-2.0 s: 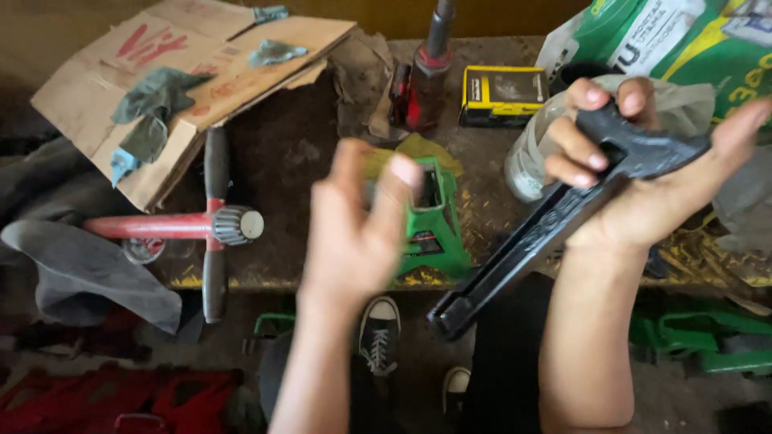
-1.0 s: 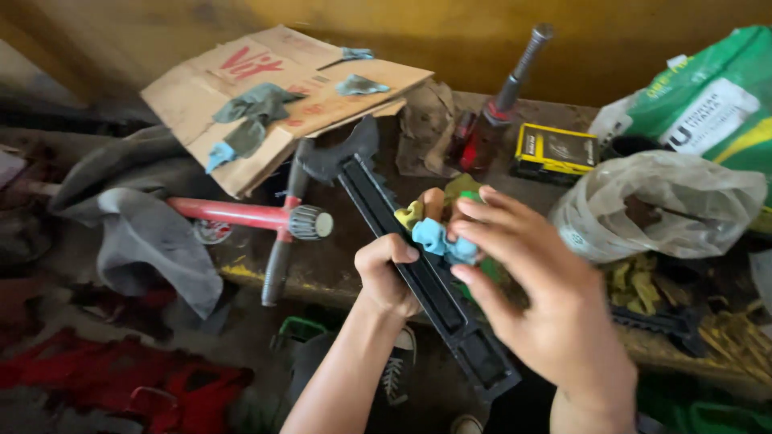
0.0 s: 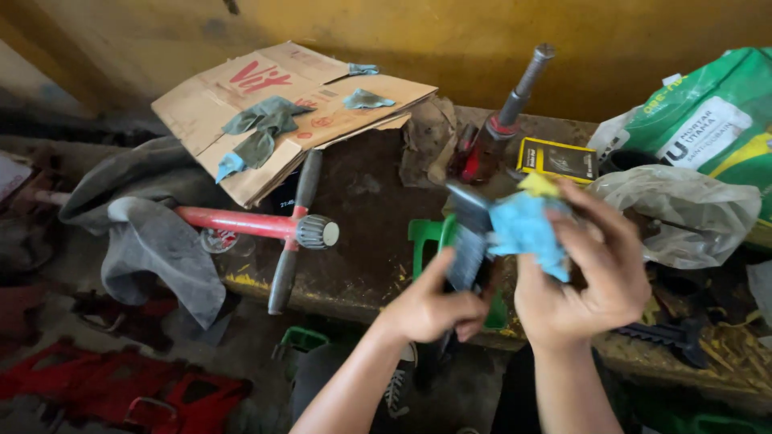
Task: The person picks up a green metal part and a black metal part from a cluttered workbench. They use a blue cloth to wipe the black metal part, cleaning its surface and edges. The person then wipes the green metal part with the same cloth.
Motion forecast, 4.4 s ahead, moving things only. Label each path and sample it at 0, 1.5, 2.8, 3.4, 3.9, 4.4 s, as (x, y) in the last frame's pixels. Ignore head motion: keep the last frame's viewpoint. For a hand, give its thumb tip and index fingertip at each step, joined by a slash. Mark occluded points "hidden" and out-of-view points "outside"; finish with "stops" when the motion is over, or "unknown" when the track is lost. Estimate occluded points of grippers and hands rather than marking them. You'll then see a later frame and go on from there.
black toothed jack stand ratchet bar: (461, 271) (452, 271) (460, 269) (437, 261) (350, 250) (320, 262)
bunched blue and yellow cloth: (528, 225) (481, 208) (483, 222) (456, 246) (383, 285) (407, 319)
left hand: (481, 306)/(491, 272) (461, 302)/(478, 277) (462, 294)/(487, 287) (403, 256)/(468, 261) (300, 252)/(388, 261) (229, 228)/(311, 220)
right hand: (540, 218)/(558, 210) (511, 218)/(510, 216) (487, 245)/(496, 222) (456, 260)/(469, 236) (402, 313)/(393, 287) (423, 347)/(410, 319)

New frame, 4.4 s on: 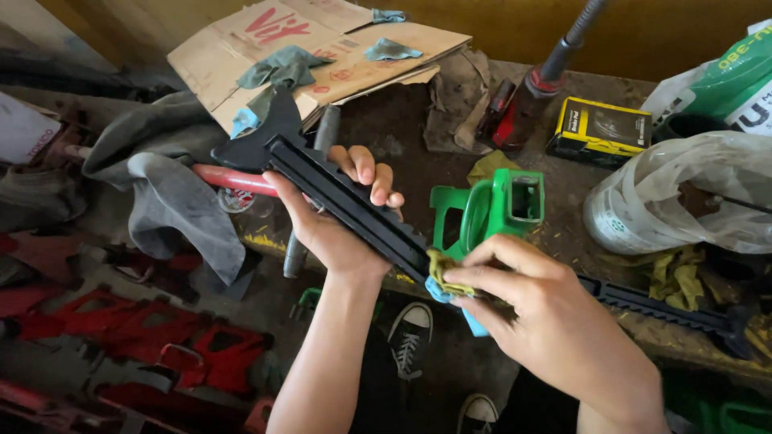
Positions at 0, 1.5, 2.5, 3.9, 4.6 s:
black toothed jack stand ratchet bar: (359, 217) (476, 235) (530, 300) (531, 318) (535, 298)
bunched blue and yellow cloth: (450, 285) (520, 229) (624, 261) (533, 215) (609, 223)
left hand: (266, 175)/(351, 171) (454, 224)/(514, 237) (499, 251)/(539, 341) (501, 263)/(520, 352) (513, 292)/(519, 347)
right hand: (465, 315)/(453, 284) (532, 232)/(560, 206) (682, 249)/(622, 244) (557, 199)/(516, 202) (637, 171)/(581, 223)

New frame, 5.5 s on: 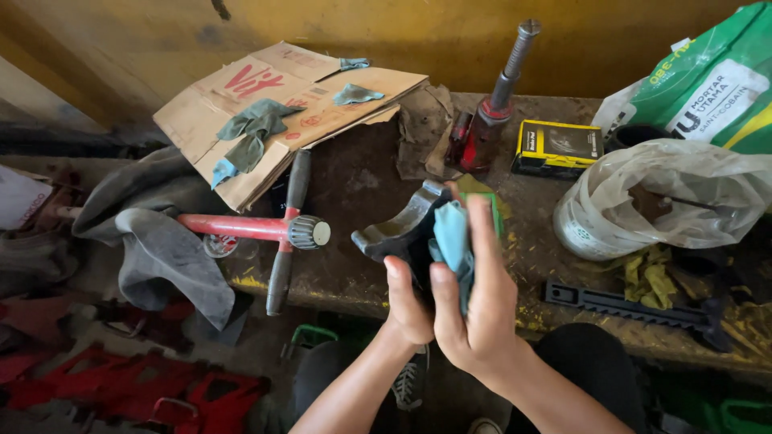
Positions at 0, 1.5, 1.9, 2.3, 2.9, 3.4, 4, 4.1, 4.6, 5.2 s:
black toothed jack stand ratchet bar: (416, 247) (425, 240) (398, 256) (391, 257) (398, 264) (393, 266) (388, 269) (386, 265) (391, 273) (381, 278)
bunched blue and yellow cloth: (452, 241) (474, 244) (447, 241) (440, 244) (457, 253) (443, 241) (422, 259) (419, 265) (440, 268) (474, 311)
left hand: (391, 264)/(453, 215) (431, 247)/(419, 196) (375, 253)/(380, 210) (342, 256)/(379, 201) (354, 264)/(395, 202) (314, 244)/(374, 195) (295, 224)/(360, 185) (292, 220)/(356, 182) (288, 212)/(357, 184) (276, 211)/(350, 185)
right hand: (440, 259)/(475, 196) (456, 255)/(472, 199) (435, 250)/(422, 231) (427, 259)/(416, 240) (432, 258)/(431, 244) (425, 257)/(421, 247) (426, 283)/(400, 224) (426, 291)/(394, 236) (426, 290)/(414, 254) (458, 332)/(448, 302)

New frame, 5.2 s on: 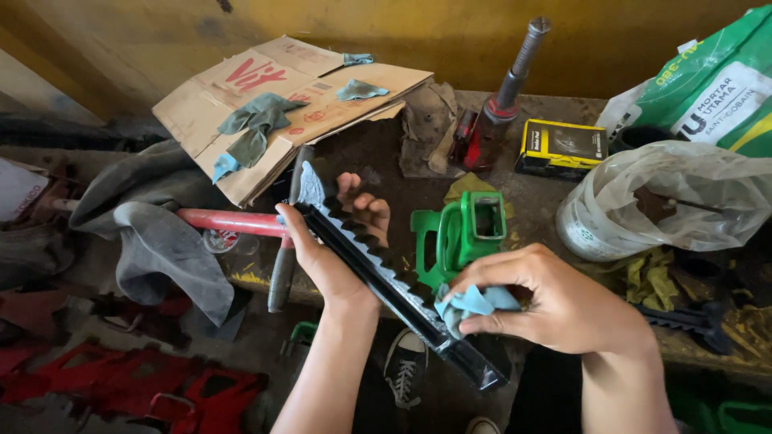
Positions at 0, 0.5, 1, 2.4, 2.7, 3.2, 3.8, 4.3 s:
black toothed jack stand ratchet bar: (380, 275) (368, 272) (358, 267) (391, 237) (414, 236) (447, 306) (465, 309) (460, 294)
bunched blue and yellow cloth: (473, 306) (461, 301) (496, 307) (431, 293) (440, 286) (496, 270) (538, 337) (534, 252)
left hand: (275, 208)/(349, 183) (256, 211)/(319, 181) (239, 223)/(297, 180) (284, 254)/(404, 199) (313, 266)/(421, 225) (392, 318)/(489, 252) (441, 335)/(481, 254) (422, 307)/(490, 293)
right hand: (457, 328)/(447, 298) (448, 325)/(438, 299) (485, 334)/(475, 308) (418, 319)/(407, 295) (427, 308)/(411, 282) (499, 280)/(489, 247) (543, 367)/(501, 309) (546, 258)/(502, 256)

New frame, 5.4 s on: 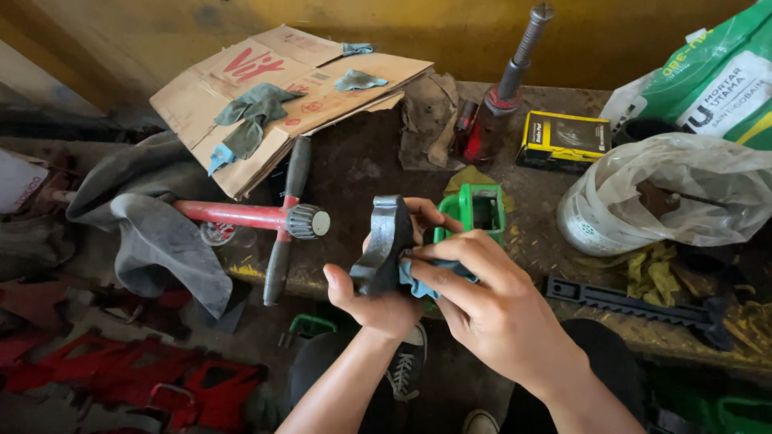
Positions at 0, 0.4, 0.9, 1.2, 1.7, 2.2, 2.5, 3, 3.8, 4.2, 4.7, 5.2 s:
black toothed jack stand ratchet bar: (386, 247) (377, 250) (371, 242) (380, 250) (367, 249) (393, 250) (372, 244) (372, 263) (382, 261) (373, 256) (370, 254) (376, 291)
bunched blue and yellow cloth: (428, 274) (406, 282) (396, 274) (406, 281) (413, 267) (424, 270) (405, 269) (451, 301) (442, 273) (495, 272) (497, 281) (479, 294)
left hand: (321, 273)/(416, 245) (315, 271)/(410, 243) (310, 264)/(409, 222) (318, 277)/(408, 243) (288, 263)/(385, 237) (320, 253)/(421, 236) (294, 237)/(398, 234) (243, 238)/(326, 200) (286, 244)/(384, 229) (230, 252)/(300, 216) (221, 259)/(299, 219) (223, 240)/(310, 230)
right hand: (432, 295)/(411, 266) (426, 300)/(405, 265) (410, 294)/(396, 267) (396, 294)/(407, 263) (422, 301)/(398, 268) (420, 278)/(410, 265) (420, 306)/(398, 273) (466, 321)/(452, 303) (456, 294)/(445, 276) (504, 297)/(488, 279) (513, 297)/(495, 282) (486, 293)/(466, 275)

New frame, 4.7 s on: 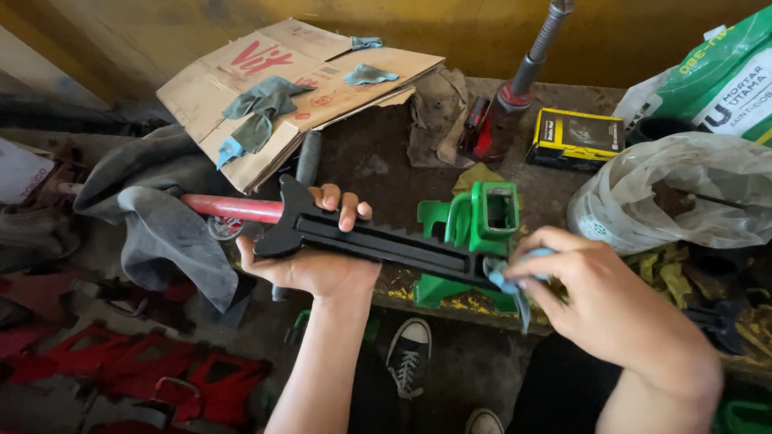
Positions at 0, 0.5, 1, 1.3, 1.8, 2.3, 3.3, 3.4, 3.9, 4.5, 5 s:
black toothed jack stand ratchet bar: (384, 244) (389, 281) (377, 275) (391, 253) (367, 287) (348, 260) (453, 309) (460, 311) (482, 330) (483, 338) (475, 332)
bunched blue and yellow cloth: (511, 276) (493, 289) (456, 292) (443, 285) (485, 304) (428, 353) (431, 225) (446, 212) (448, 243) (475, 219) (457, 242)
left hand: (236, 242)/(314, 206) (239, 223)/(325, 217) (236, 225)/(336, 231) (289, 237)/(378, 210) (309, 205)/(352, 202) (274, 200)/(318, 194) (393, 210)/(477, 198) (393, 214)/(486, 201) (405, 238)/(491, 230) (433, 243)/(497, 259) (394, 214)/(506, 194)
right hand: (527, 294)/(509, 277) (500, 288)/(481, 269) (416, 308)/(419, 267) (412, 303)/(425, 257) (457, 318)/(479, 283) (454, 388)/(437, 357) (451, 239)/(448, 217) (464, 227)/(463, 203) (470, 244)/(468, 226) (492, 228)/(498, 210) (478, 248)/(480, 228)

